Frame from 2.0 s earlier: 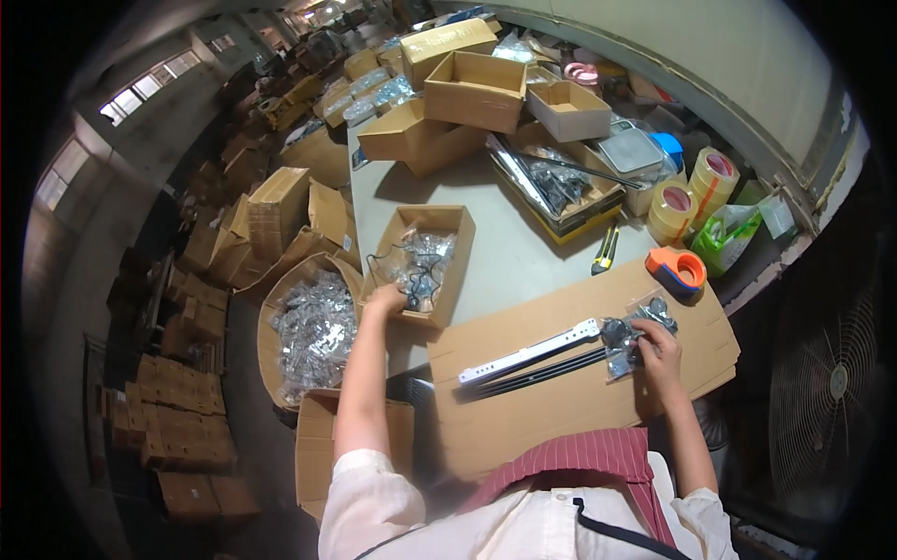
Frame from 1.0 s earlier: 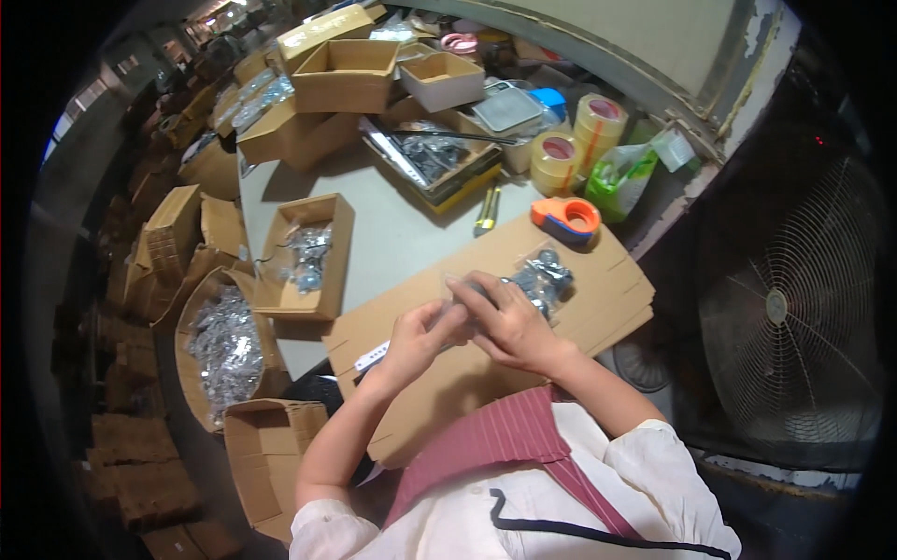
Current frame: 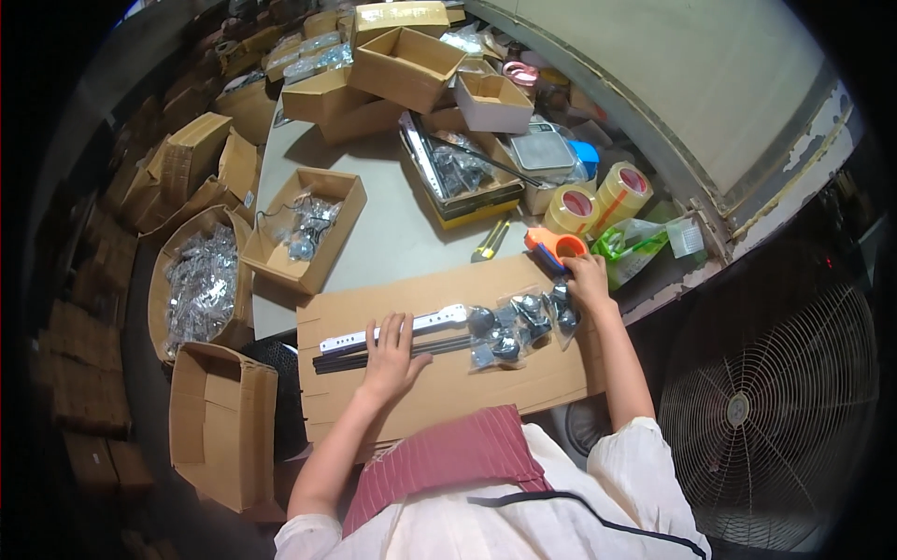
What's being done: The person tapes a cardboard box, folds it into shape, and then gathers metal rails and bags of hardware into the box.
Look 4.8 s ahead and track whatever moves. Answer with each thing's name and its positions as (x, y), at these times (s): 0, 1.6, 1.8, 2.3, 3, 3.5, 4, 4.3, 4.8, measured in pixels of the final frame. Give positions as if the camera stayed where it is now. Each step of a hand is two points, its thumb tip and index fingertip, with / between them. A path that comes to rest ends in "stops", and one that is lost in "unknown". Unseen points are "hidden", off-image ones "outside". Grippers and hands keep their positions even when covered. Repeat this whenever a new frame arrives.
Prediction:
right hand: (569, 277)/(563, 264) (534, 316)/(552, 321) (551, 327)/(559, 327) (551, 325)/(553, 314) (537, 322)/(555, 291) (474, 344)/(469, 311) (489, 325)/(499, 297) (485, 329)/(490, 299) (479, 325)/(484, 296)

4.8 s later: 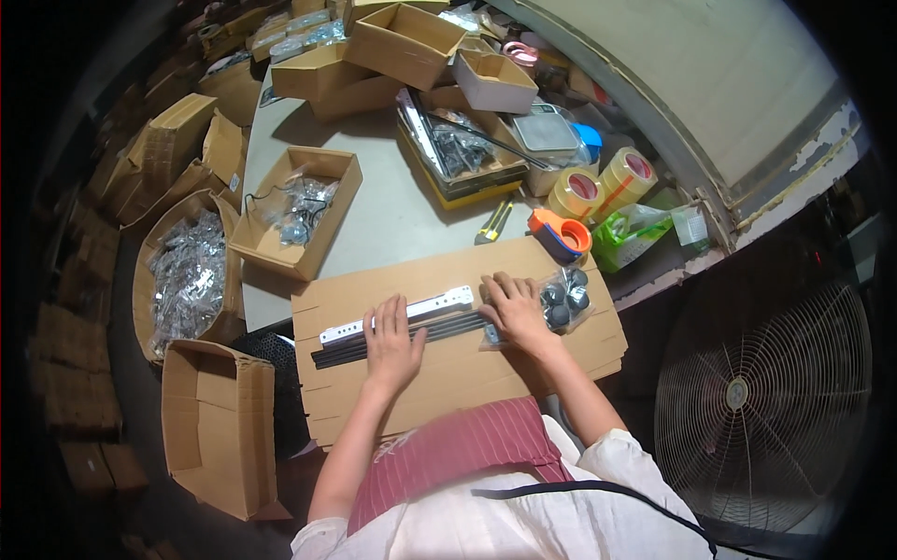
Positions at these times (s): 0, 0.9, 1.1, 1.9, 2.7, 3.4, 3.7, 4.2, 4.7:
white metal drawer rails: (397, 315) (396, 314) (394, 316) (384, 325) (396, 320) (397, 322) (389, 324) (376, 320) (376, 320)
clear bag of black caster wheels: (576, 290) (576, 290) (576, 290) (576, 290) (555, 304) (575, 292) stops
left hand: (422, 332)/(401, 300) (425, 332)/(401, 299) (422, 333)/(398, 300) (317, 356)/(301, 339) (330, 356)/(326, 331) (295, 328)/(293, 314) (302, 339)/(303, 324) (296, 230)/(269, 216) (326, 237)/(322, 237)
right hand: (484, 310)/(490, 281) (492, 322)/(508, 279) (476, 326)/(484, 284) (459, 338)/(456, 296) (569, 281)/(564, 271) (424, 353)/(404, 326) (416, 351)/(397, 327) (429, 332)/(417, 307) (491, 341)/(478, 324)

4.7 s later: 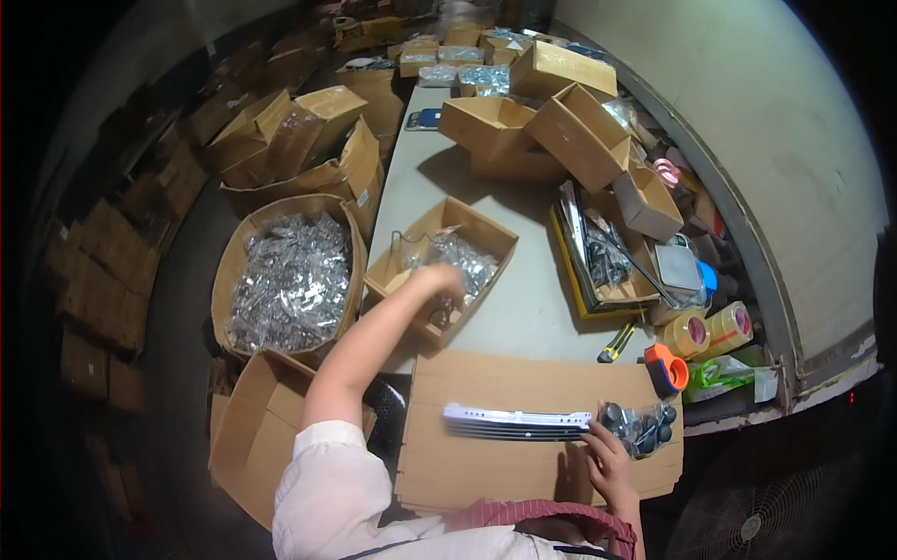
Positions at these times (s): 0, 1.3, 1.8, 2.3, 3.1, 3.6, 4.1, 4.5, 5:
bunch of clear bags of silver hardware: (451, 284) (536, 332) (525, 352) (538, 389) (526, 395) (549, 392) (550, 408) (554, 415) (568, 429)
left hand: (456, 304)/(449, 301) (434, 296)/(419, 286) (460, 291)/(451, 275) (476, 279)/(483, 266) (495, 268)/(492, 264) (503, 296)/(493, 295) (407, 249)/(402, 246) (452, 248)/(446, 230) (456, 201)/(452, 206)
right hand: (590, 452)/(586, 436) (528, 325)/(527, 320) (541, 327)/(521, 328) (543, 369)/(529, 353) (537, 386)/(509, 377) (568, 382)/(531, 361) (572, 401)/(542, 381) (575, 417)/(545, 393) (589, 434)/(561, 408)

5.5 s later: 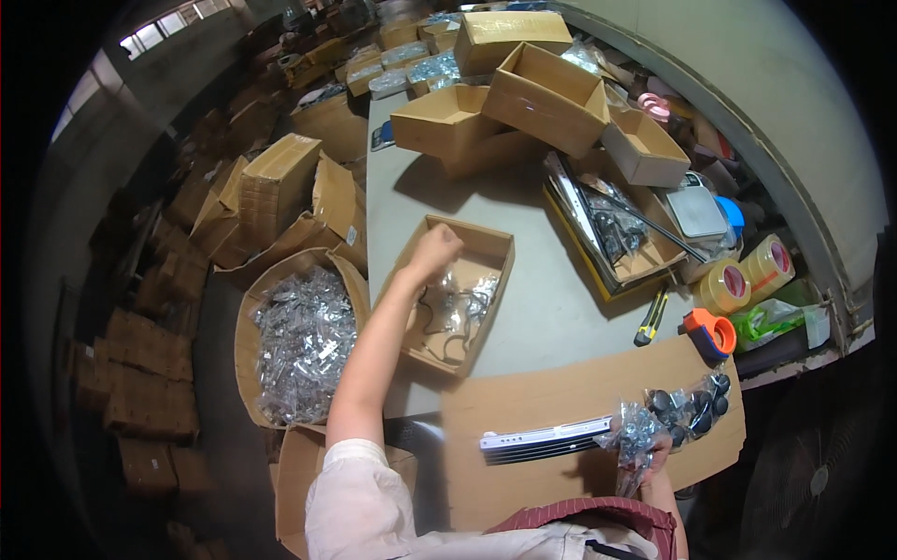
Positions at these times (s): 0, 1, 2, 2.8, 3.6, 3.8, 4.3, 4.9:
bunch of clear bags of silver hardware: (635, 438) (630, 437) (630, 441) (613, 466) (594, 455) (597, 454) (597, 453) (604, 451)
clear bag of wooden dowels: hidden (481, 287) (439, 283) (494, 413) (540, 477) (548, 476) (542, 470) (534, 462)
small clear bags of metal brackets: hidden hidden hidden hidden hidden hidden (452, 325) (430, 296)
left hand: (456, 241)/(451, 241) (503, 277)/(489, 268) (442, 265)/(443, 259) (519, 416)/(528, 398) (570, 453)/(566, 434) (587, 453)/(589, 433) (581, 467)/(579, 415) (457, 301)/(452, 295)
right hand: (649, 441)/(625, 408) (647, 442)/(625, 411) (649, 450)/(627, 415) (638, 469)/(612, 447) (626, 448)/(617, 433) (629, 442)/(607, 427) (626, 447)/(616, 427) (670, 425)/(669, 411)

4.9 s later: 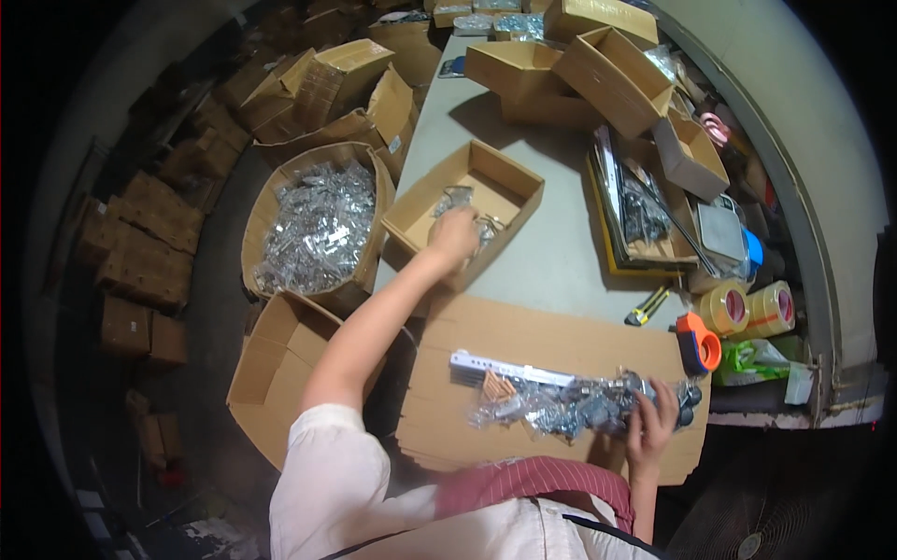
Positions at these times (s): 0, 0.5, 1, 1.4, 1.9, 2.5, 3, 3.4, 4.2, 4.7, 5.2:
small clear bags of metal brackets: (457, 206) (465, 199) (460, 197) (464, 201) (474, 199) (487, 220) (485, 228) (467, 166) (426, 151) stops
bunch of wavy black metal hooks: (481, 238) (481, 238) (481, 238) (481, 238) (481, 238) (481, 238) (481, 238) (481, 238) (478, 260) (480, 261) (483, 254)
left hand: (479, 223)/(476, 217) (469, 223)/(465, 220) (458, 188)/(454, 184) (465, 194)/(456, 194) (486, 209)/(470, 205) (491, 244)/(478, 232) (492, 230)/(488, 227) (486, 169)/(490, 168) (436, 145)/(441, 147) (425, 148)/(430, 148) (426, 148)/(430, 149)
right hand: (636, 410)/(640, 395) (661, 451)/(663, 441) (671, 453)/(688, 437) (677, 463)/(696, 448) (671, 464)/(691, 452) (668, 458)/(677, 444) (684, 423)/(698, 397) (521, 241)/(506, 227) (506, 260)/(502, 259) (473, 246)/(463, 240) (474, 222)/(465, 216)

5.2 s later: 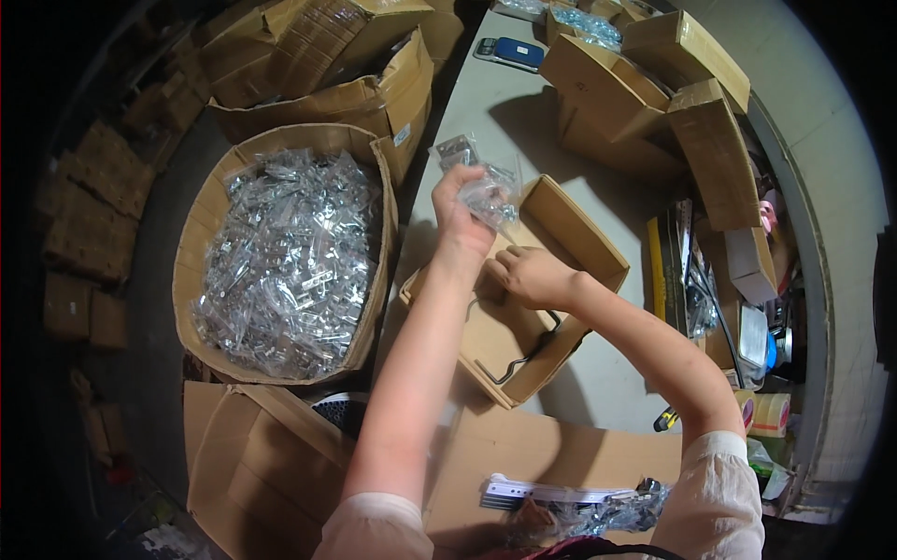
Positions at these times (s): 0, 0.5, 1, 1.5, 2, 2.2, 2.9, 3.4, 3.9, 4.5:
small clear bags of metal brackets: (481, 182) (491, 182) (491, 180) (487, 181) (491, 182) (496, 182) (501, 184) (494, 185) (604, 392) (587, 480)
bunch of wavy black metal hooks: (521, 336) (528, 333) (523, 334) (524, 325) (513, 338) (511, 340) (522, 354) (546, 361) (655, 533) (629, 543)
left hand: (474, 167)/(477, 169) (485, 168)/(483, 168) (482, 164)/(482, 165) (475, 164)/(480, 167) (480, 165)/(481, 166) (481, 163)/(483, 164) (489, 163)/(491, 163) (484, 170)/(484, 170) (638, 405)/(630, 396) (592, 519)/(619, 493)
right hand: (510, 282)/(498, 269) (517, 289)/(510, 280) (493, 307)/(482, 284) (525, 280)/(513, 276) (518, 303)/(510, 293) (522, 314)/(510, 304) (542, 343)/(529, 340) (580, 372)/(565, 356) (665, 551)/(664, 538) outside/(633, 550)

